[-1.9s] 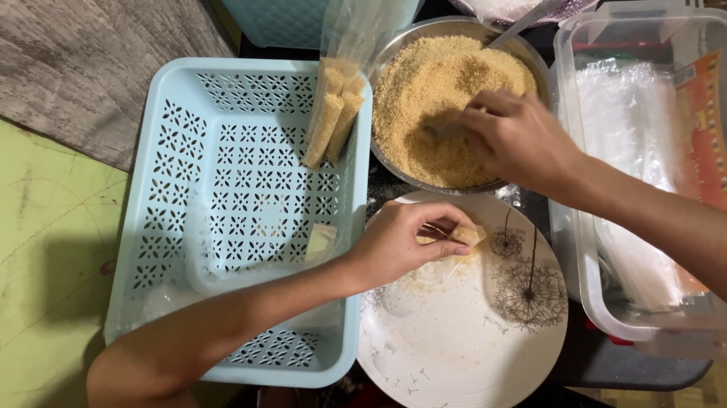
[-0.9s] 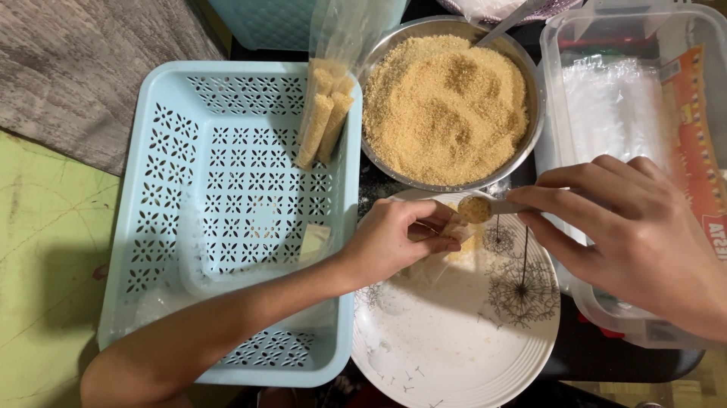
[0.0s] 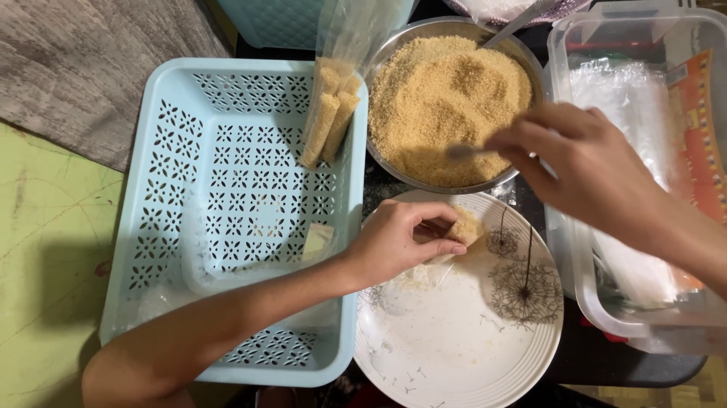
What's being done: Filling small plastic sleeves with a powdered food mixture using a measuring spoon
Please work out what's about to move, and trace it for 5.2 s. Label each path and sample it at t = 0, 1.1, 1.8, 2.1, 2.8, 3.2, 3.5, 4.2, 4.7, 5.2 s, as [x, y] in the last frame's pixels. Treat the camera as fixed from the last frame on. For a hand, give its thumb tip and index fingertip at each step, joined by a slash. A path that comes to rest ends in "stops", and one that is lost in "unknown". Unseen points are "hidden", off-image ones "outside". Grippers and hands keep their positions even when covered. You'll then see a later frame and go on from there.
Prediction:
gray measuring spoon: [482, 150] [513, 196] [505, 211] [500, 212] [489, 133] stops
clear plastic sleeve: [457, 236] [459, 237] [460, 237] [459, 237] [461, 234] [461, 236] [465, 230] [473, 217] [473, 221] [493, 214]
left hand: [462, 253]/[469, 226] [460, 250]/[460, 231] [466, 254]/[470, 230] [463, 253]/[466, 230] [459, 249]/[463, 236] [463, 256]/[471, 237] [470, 263]/[475, 227] [466, 257]/[460, 237] [467, 258]/[462, 245] [469, 267]/[475, 241]
right hand: [502, 149]/[488, 144] [537, 206]/[514, 183] [539, 211]/[520, 201] [544, 212]/[521, 209] [489, 223]/[489, 206] [483, 247]/[475, 230] [487, 240]/[482, 220] [519, 199]/[519, 183] [502, 196]/[466, 182] [553, 156]/[504, 143]

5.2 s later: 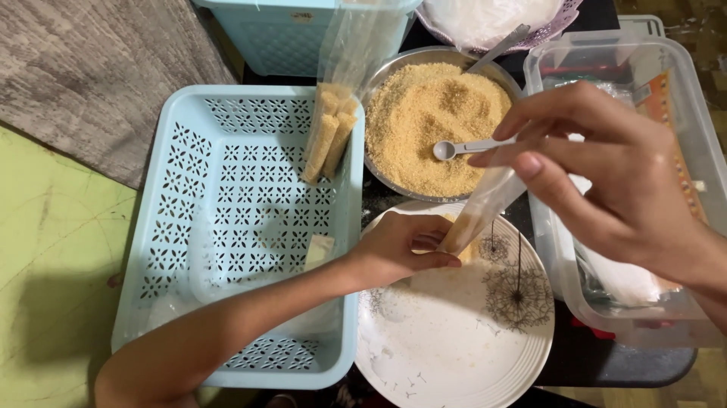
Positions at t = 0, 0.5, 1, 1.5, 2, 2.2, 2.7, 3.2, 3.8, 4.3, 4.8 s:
clear plastic sleeve: [477, 213] [471, 217] [481, 211] [470, 145] [310, 107] stops
left hand: [460, 266]/[465, 243] [461, 265]/[459, 241] [459, 265]/[463, 243] [432, 254]/[440, 251] [440, 255]/[441, 253] [439, 256]/[445, 255] [457, 270]/[431, 273] [463, 261]/[439, 285] [461, 261]/[465, 253] [344, 213]/[340, 217] [365, 201]/[365, 204]
right hand: [519, 156]/[480, 149] [481, 180]/[457, 182] [504, 173]/[477, 172] [474, 65]/[455, 102] [296, 55]/[320, 80] [312, 34]/[327, 56] [429, 138]/[427, 147] [466, 260]/[484, 254] [472, 257]/[473, 239] [293, 254]/[291, 239] [320, 303]/[323, 289]

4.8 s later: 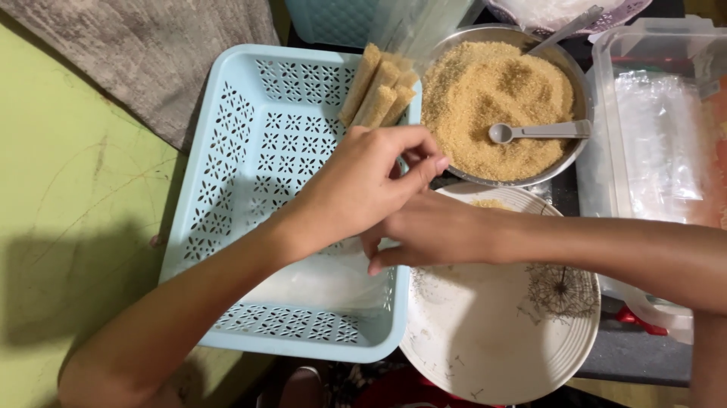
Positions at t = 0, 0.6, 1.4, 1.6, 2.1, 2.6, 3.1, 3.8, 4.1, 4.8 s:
gray measuring spoon: [541, 131] [541, 131] [541, 131] [541, 131] [541, 131] [531, 130] [513, 90] [531, 95] [535, 115] [598, 146]
clear plastic sleeve: hidden [539, 184] [523, 219] [519, 233] [520, 242] [514, 258] [513, 262] [512, 259] [510, 258] [511, 249]
left hand: [446, 168]/[442, 172] [537, 241]/[552, 240] [539, 231]/[539, 217] [528, 234]/[534, 220] [536, 247]/[538, 232] [539, 249]/[534, 239] [544, 256]/[538, 245] [539, 255]/[537, 241] [538, 250]/[531, 240] [536, 245]/[533, 230]
right hand: [372, 273]/[374, 260] [558, 159]/[553, 152] [538, 210]/[524, 183] [535, 221]/[534, 181] [566, 208]/[559, 202] [548, 134]/[545, 114] [529, 80]/[535, 84] [564, 92]/[545, 88] [547, 117]/[539, 112] [597, 158]/[589, 139]

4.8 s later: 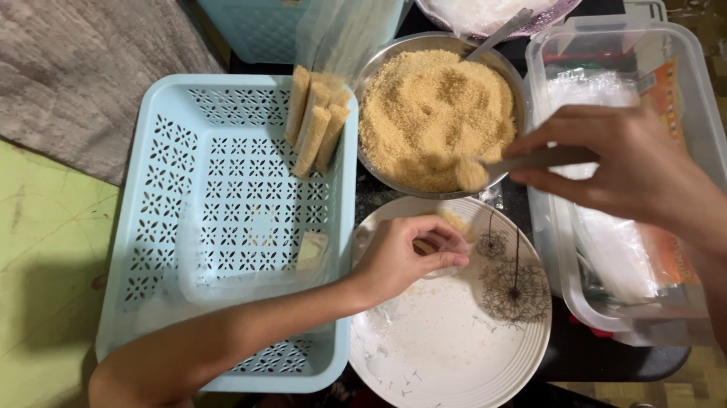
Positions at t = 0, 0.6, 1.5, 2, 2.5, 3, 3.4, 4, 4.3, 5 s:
gray measuring spoon: [517, 162] [511, 207] [492, 147] [486, 146] [513, 175] [507, 189] [503, 196] [497, 201] [477, 241] [475, 131]
clear plastic sleeve: [445, 270] [454, 259] [458, 248] [458, 239] [455, 241] [456, 243] [455, 242] [457, 241] [457, 234] [449, 249]
left hand: [468, 264]/[466, 248] [469, 269]/[468, 248] [467, 264]/[470, 241] [464, 250]/[467, 232] [465, 252]/[464, 235] [463, 252]/[464, 236] [462, 252]/[467, 236] [463, 255]/[466, 232] [463, 259]/[462, 241] [457, 253]/[460, 241]
right hand: [516, 175]/[507, 156] [521, 218]/[508, 202] [516, 148]/[503, 139] [481, 155]/[474, 144] [514, 189]/[501, 166] [516, 198]/[498, 186] [513, 197]/[505, 187] [513, 217]/[504, 195] [484, 244]/[473, 234] [517, 133]/[480, 119]

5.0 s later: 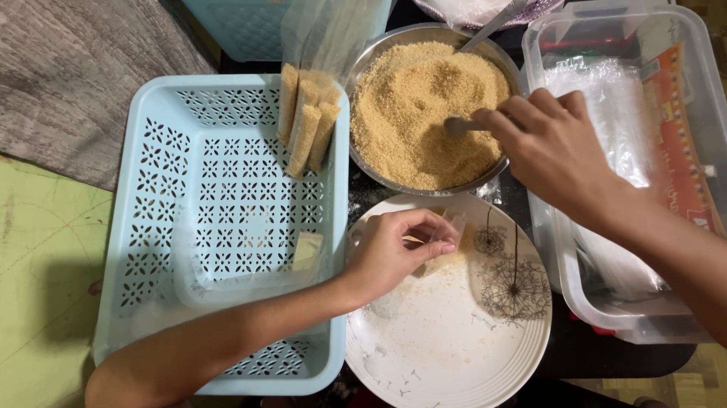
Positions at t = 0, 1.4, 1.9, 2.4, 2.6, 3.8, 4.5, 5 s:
gray measuring spoon: [470, 125] [489, 192] [483, 176] [474, 145] [480, 147] [484, 189] [476, 146] [499, 184]
right hand: [514, 126]/[475, 112] [504, 192]/[492, 187] [504, 171]/[495, 167] [465, 156]/[460, 142] [476, 155]/[464, 142] [504, 183]/[493, 179] [470, 158]/[460, 141] [507, 194]/[486, 180]

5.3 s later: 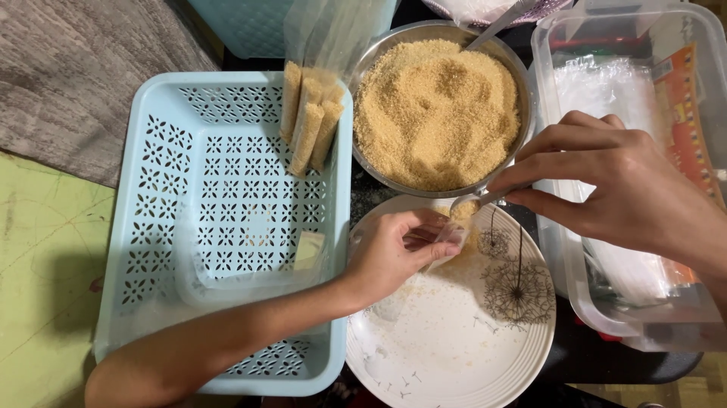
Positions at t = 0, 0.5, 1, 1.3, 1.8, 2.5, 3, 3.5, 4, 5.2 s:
gray measuring spoon: [493, 197] [484, 188] [474, 154] [496, 152] [504, 195] [489, 203] [487, 142] [478, 149] [508, 188] [486, 186]
right hand: [513, 197]/[492, 187] [512, 183]/[495, 183] [479, 159]/[467, 142] [490, 163]/[479, 148] [515, 206]/[491, 187] [515, 199]/[498, 193] [507, 139]/[490, 134] [475, 157]/[466, 143] [521, 198]/[494, 177] [521, 190]/[500, 187]

